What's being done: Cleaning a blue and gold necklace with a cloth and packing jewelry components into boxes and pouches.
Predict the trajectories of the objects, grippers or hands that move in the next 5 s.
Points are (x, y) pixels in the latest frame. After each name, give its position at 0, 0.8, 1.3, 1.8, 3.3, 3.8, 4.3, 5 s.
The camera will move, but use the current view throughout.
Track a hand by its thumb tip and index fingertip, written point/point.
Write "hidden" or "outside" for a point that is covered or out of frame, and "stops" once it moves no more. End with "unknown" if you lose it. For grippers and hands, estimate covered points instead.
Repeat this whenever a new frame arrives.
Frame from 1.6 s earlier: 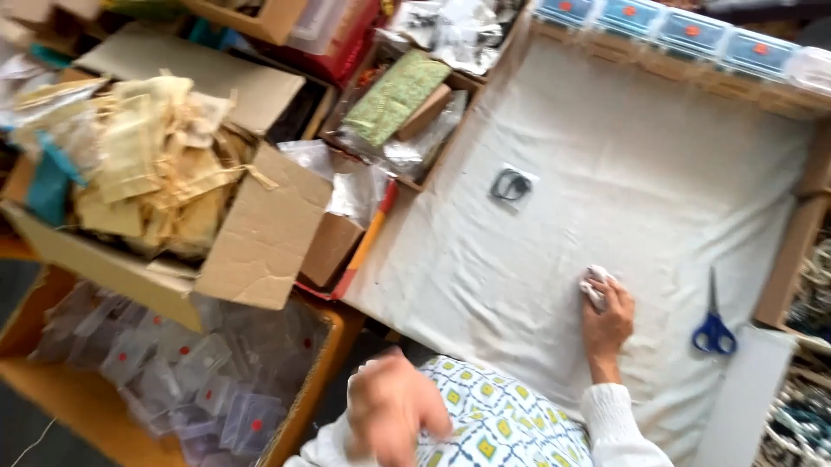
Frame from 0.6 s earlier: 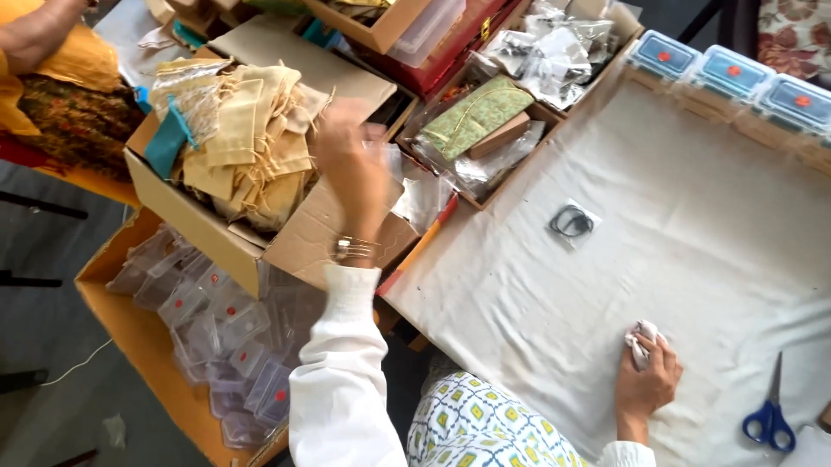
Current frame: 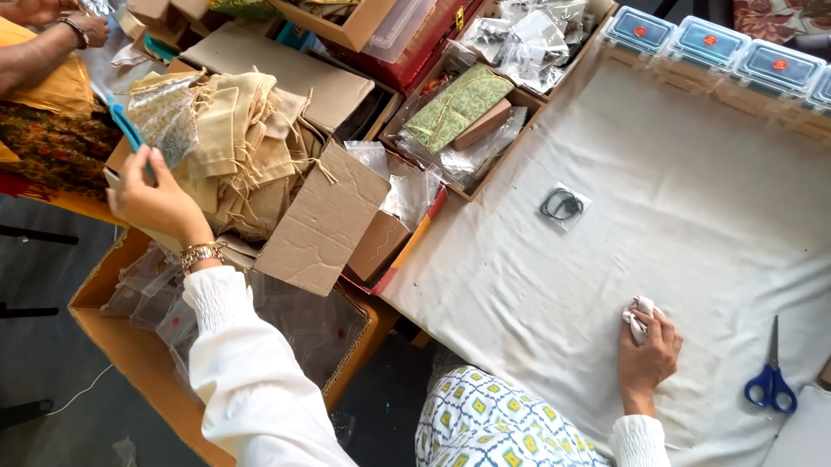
teal drawstring pouch: (129, 131) (618, 335) (625, 315) (616, 313) (621, 304) (603, 306) (544, 279) (554, 296)
small clear packet with dark jewelry: (564, 206) (564, 206) (564, 206) (564, 206) (564, 206) (564, 206) (564, 206) (619, 287)
pale pink cleaning cloth: (639, 318) (723, 339) (743, 336) stops
left hand: (166, 156)/(166, 157) (616, 303)/(624, 292) (592, 304)/(593, 280) (607, 315)/(604, 268) (619, 337)/(632, 279) (596, 330)/(616, 283) (550, 298)/(546, 253) (557, 309)/(553, 268)
right hand: (630, 322)/(636, 317) (676, 331)/(716, 328) (643, 323)/(636, 319) (618, 317)/(615, 315) (629, 315)/(626, 305) (618, 310)/(613, 300) (579, 264)/(590, 246) (609, 311)/(618, 292)

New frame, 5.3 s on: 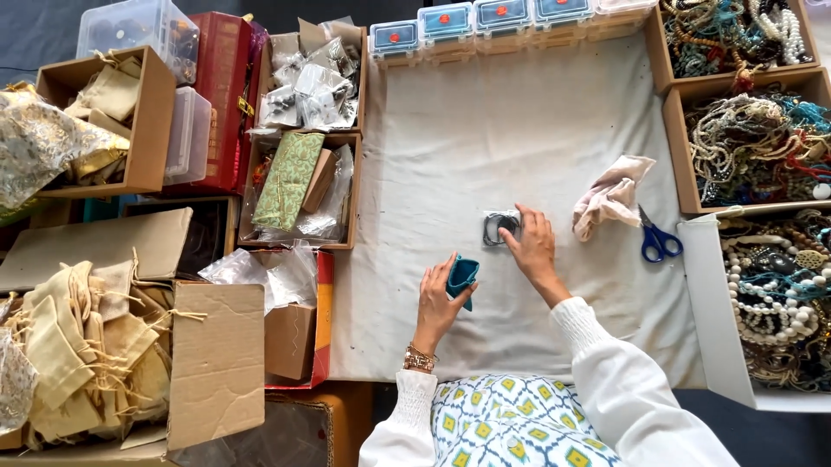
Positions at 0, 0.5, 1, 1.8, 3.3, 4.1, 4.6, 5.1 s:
teal drawstring pouch: (461, 276) (461, 279) (471, 279) (474, 282) (449, 261) (454, 258) (475, 253) (490, 256)
small clear packet with dark jewelry: (500, 230) (529, 214) (524, 235) (524, 230) (509, 245) (515, 243) (517, 242) (526, 251)
left hand: (475, 285)/(454, 251) (474, 284)/(454, 251) (481, 288)/(466, 254) (485, 290)/(471, 255) (497, 249)/(495, 237) (496, 252)/(485, 235) (485, 271)/(469, 236) (504, 271)/(487, 236)
right hand: (503, 229)/(515, 204) (522, 221)/(526, 200) (525, 239)/(530, 220) (519, 246)/(522, 206) (521, 247)/(517, 225) (530, 245)/(524, 228) (532, 241)/(527, 225) (537, 240)/(526, 230)

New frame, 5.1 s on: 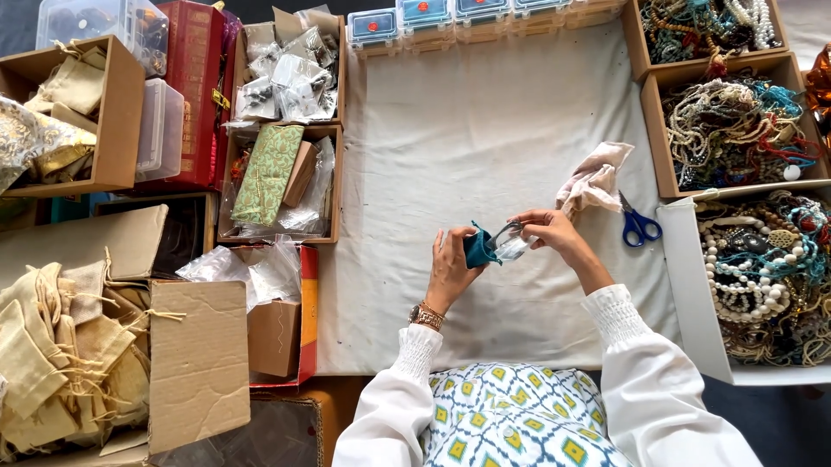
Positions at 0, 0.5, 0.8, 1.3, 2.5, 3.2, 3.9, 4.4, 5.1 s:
teal drawstring pouch: (475, 248) (483, 250) (478, 247) (476, 240) (477, 246) (493, 232) (491, 220) (484, 231) (469, 222)
small clear packet with dark jewelry: (510, 241) (509, 241) (507, 239) (505, 236) (497, 232) (496, 210) hidden hidden hidden
left hand: (489, 262)/(471, 228) (502, 275)/(484, 232) (503, 255)/(483, 239) (491, 249)/(477, 237) (471, 232)/(464, 224) (477, 214)/(474, 200) (469, 210)/(468, 199) (472, 214)/(461, 196) (455, 221)/(451, 220)
right hand: (522, 230)/(510, 221) (520, 231)/(510, 220) (520, 227)/(511, 217) (517, 232)/(508, 216) (494, 252)/(495, 218) (515, 222)/(508, 194) (516, 218)/(515, 192) (491, 228)/(489, 217) (514, 215)/(509, 210)

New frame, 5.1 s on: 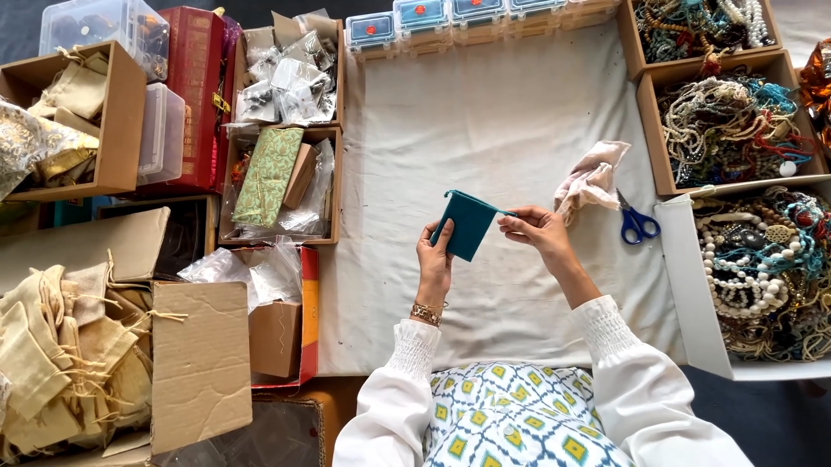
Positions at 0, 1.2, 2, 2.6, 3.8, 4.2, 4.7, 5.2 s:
teal drawstring pouch: (465, 224) (483, 233) (480, 232) (482, 232) (477, 236) (482, 194) (473, 198) (476, 214)
left hand: (450, 223)/(447, 223) (474, 224)/(473, 217) (454, 220)/(460, 216) (470, 233)/(463, 218) (465, 229)/(461, 225) (474, 235)/(473, 224) (486, 257)/(478, 219) (469, 234)/(472, 229)
right hand: (509, 217)/(504, 213) (499, 225)/(497, 217) (513, 219)/(505, 210) (506, 224)/(503, 209) (499, 228)/(498, 221) (508, 228)/(508, 223) (480, 253)/(481, 218) (486, 241)/(483, 224)

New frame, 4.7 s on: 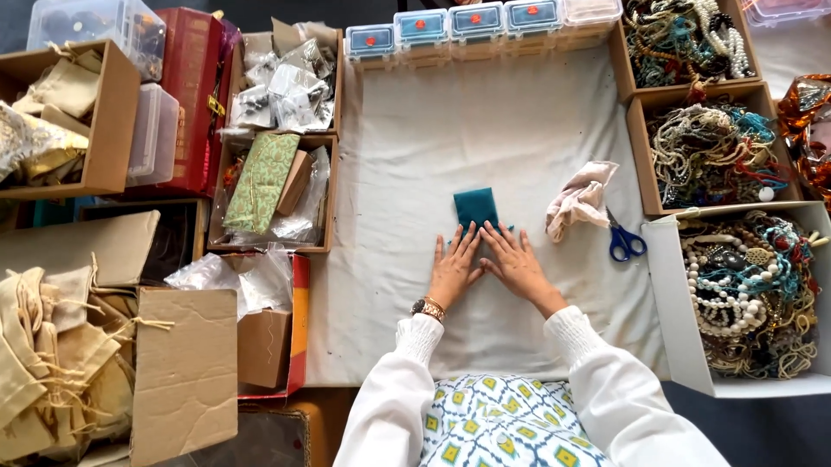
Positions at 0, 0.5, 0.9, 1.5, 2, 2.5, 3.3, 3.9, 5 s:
teal drawstring pouch: (475, 209) (479, 224) (476, 253) (483, 249) (484, 253) (487, 255) (466, 239) (417, 210) (408, 213)
left hand: (485, 267)/(479, 229) (471, 243)/(473, 238) (482, 264)/(470, 235) (476, 253)/(474, 249) (479, 257)/(478, 251) (481, 259)/(480, 253) (461, 244)/(459, 241) (453, 247)/(424, 218) (318, 380)/(318, 376)
right hand: (481, 262)/(483, 228) (487, 251)/(485, 234) (485, 240)/(482, 236) (497, 233)/(496, 221) (492, 235)/(492, 225) (498, 230)/(499, 225) (516, 229)/(517, 221) (527, 241)/(522, 238) (532, 220)/(530, 218)

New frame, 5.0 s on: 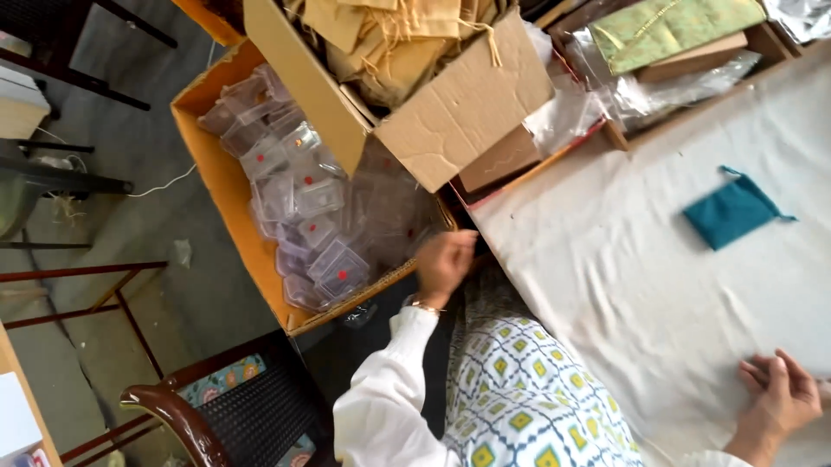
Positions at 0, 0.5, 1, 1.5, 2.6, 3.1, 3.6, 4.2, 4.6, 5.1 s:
pale pink cleaning cloth: outside outside outside outside outside outside outside outside (815, 424) (686, 348)
clear hinged plastic box with red sticker: hidden hidden (359, 216) (212, 265) (701, 329) (733, 336) (731, 333) (741, 332) (739, 335) (741, 341)
left hand: (474, 245)/(474, 241) (373, 240)/(358, 231) (346, 219)/(347, 218) (301, 292)/(279, 292) (684, 369)/(705, 343) (681, 368)/(704, 358) (680, 365)/(701, 355) (690, 365)/(714, 325) (691, 369)/(714, 319) (673, 362)/(713, 325)
right hand: (769, 355)/(769, 350) (755, 340)/(753, 334) (759, 351)/(758, 347) (753, 347)/(752, 340) (721, 356)/(741, 358) unknown

